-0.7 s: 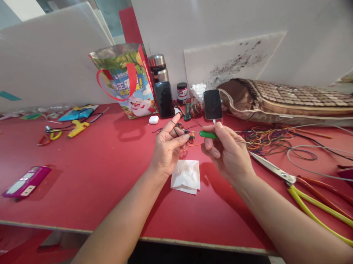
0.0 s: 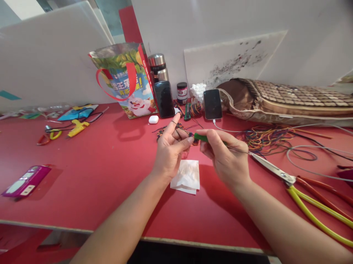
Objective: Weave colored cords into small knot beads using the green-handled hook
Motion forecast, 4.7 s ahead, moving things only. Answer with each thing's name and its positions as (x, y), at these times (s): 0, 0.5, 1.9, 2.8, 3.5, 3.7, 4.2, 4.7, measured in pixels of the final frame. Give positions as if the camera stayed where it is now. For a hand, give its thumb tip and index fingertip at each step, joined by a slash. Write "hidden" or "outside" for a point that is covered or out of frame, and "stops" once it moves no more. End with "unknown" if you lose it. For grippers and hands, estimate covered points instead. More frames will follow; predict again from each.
green-handled crochet hook: (207, 139) (208, 143) (213, 140) (213, 139) (210, 143) (211, 142) (215, 141) (215, 142)
multicolored woven cord piece: (193, 139) (193, 138) (189, 136) (189, 136) (192, 140) (188, 138) (187, 136) (185, 137)
left hand: (198, 136)/(180, 112) (197, 136)/(182, 117) (189, 135)/(177, 111) (191, 133)/(174, 106) (192, 138)/(180, 111) (187, 136)/(177, 110) (185, 135)/(176, 111) (183, 134)/(175, 108)
right hand: (207, 130)/(198, 133) (203, 140)/(195, 134) (217, 129)/(204, 134) (215, 131)/(202, 134) (209, 142)/(195, 138) (212, 137)/(198, 136) (216, 133)/(203, 137) (215, 134)/(203, 138)

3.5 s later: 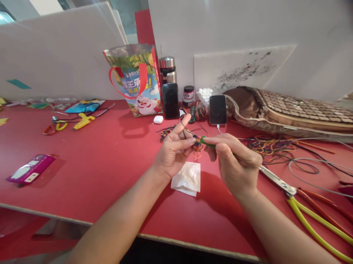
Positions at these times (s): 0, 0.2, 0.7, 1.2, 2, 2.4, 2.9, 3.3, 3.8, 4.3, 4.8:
green-handled crochet hook: (216, 147) (217, 146) (221, 145) (220, 145) (220, 147) (221, 147) (221, 148) (226, 147) (225, 148) (231, 144) (227, 138)
multicolored woven cord piece: (197, 142) (193, 140) (192, 138) (190, 138) (187, 140) (186, 141) (183, 145) (185, 143) (183, 144) (187, 140) (185, 136)
left hand: (198, 140)/(187, 113) (193, 137)/(184, 112) (191, 136)/(183, 113) (189, 136)/(183, 110) (191, 136)/(186, 109) (188, 139)/(189, 111) (185, 140)/(194, 118) (190, 143)/(195, 118) (188, 148)/(199, 127) (196, 141)/(198, 121) (193, 137)/(191, 116)
right hand: (215, 145)/(202, 141) (218, 141)/(205, 138) (222, 137)/(209, 140) (222, 138)/(208, 141) (222, 139)/(209, 141) (221, 140)/(210, 142) (222, 140)/(212, 146) (227, 134)/(217, 143) (224, 134)/(219, 145) (227, 129)/(221, 141) (225, 124)/(218, 136)

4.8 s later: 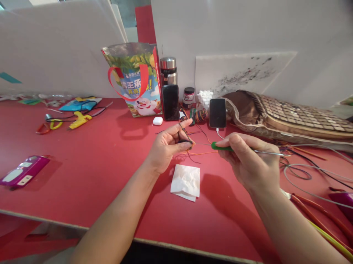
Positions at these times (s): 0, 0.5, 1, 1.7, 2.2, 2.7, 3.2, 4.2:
multicolored woven cord piece: (187, 143) (189, 145) (195, 145) (197, 145) stops
left hand: (196, 144)/(194, 123) (195, 144)/(192, 126) (198, 144)/(195, 127) (201, 143)/(196, 125) (201, 142)/(194, 123) (202, 142)/(195, 123) stops
right hand: (229, 135)/(220, 145) (228, 137)/(221, 146) (235, 140)/(225, 147) (238, 142)/(229, 148) (243, 140)/(230, 150) (240, 140)/(230, 149) stops

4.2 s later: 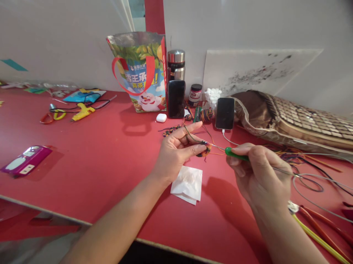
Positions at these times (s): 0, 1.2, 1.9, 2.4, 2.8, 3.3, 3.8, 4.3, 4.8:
green-handled crochet hook: (244, 158) (236, 154) (234, 150) (232, 151) (242, 145) (300, 133) (250, 144) (242, 142) (232, 141)
multicolored woven cord piece: (205, 148) (207, 149) (207, 143) (208, 146) (214, 140) (274, 121) (224, 138) (219, 136) (210, 137)
left hand: (210, 146)/(205, 126) (213, 147)/(189, 116) (212, 143)/(205, 126) (215, 139)/(203, 120) (197, 138)/(199, 140) (169, 115)/(166, 110) (152, 131)/(151, 134) (221, 139)/(218, 137) (207, 134)/(206, 134)
right hand: (251, 146)/(238, 153) (252, 141)/(227, 147) (233, 145)/(226, 142) (231, 146)/(224, 141) (244, 141)/(236, 137) (312, 128)/(300, 127) (254, 137)/(245, 134) (242, 137)/(235, 134) (231, 136)/(225, 135)

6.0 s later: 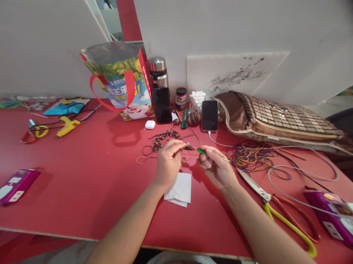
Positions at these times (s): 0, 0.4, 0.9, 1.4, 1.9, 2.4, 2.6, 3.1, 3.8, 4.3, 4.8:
green-handled crochet hook: (208, 154) (205, 155) (204, 154) (204, 154) (204, 156) (207, 159) (205, 168) stops
multicolored woven cord piece: (189, 148) (188, 151) (187, 151) (188, 151) (187, 152) (191, 156) (192, 160) (189, 154) stops
left hand: (184, 147)/(191, 148) (191, 152)/(190, 144) (195, 152)/(191, 142) (194, 150)/(191, 146) (194, 152)/(191, 149) (195, 153)/(192, 152) (199, 156)/(194, 157) (194, 152)/(191, 146) (195, 152)/(190, 142) stops
right hand: (206, 150)/(201, 148) (203, 150)/(198, 149) (202, 151)/(198, 148) (201, 152)/(198, 147) (200, 153)/(197, 141) (182, 165)/(185, 170) (182, 167)/(185, 172) (200, 163)/(194, 154) (198, 162)/(193, 153) (200, 161)/(193, 153) (198, 164)/(194, 151)

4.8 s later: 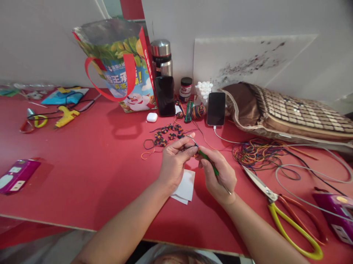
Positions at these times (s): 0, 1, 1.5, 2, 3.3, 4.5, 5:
green-handled crochet hook: (209, 163) (213, 160) (214, 160) (216, 160) (215, 157) stops
multicolored woven cord piece: (195, 150) (193, 148) (190, 147) (188, 147) (189, 146) (193, 149) (192, 149)
left hand: (200, 147)/(196, 135) (196, 147)/(191, 133) (195, 147)/(190, 132) (193, 146)/(189, 132) (194, 145)/(188, 130) stops
right hand: (203, 161)/(200, 147) (204, 159)/(200, 150) (205, 159)/(201, 150) (206, 158)/(203, 150) (208, 157)/(205, 148) stops

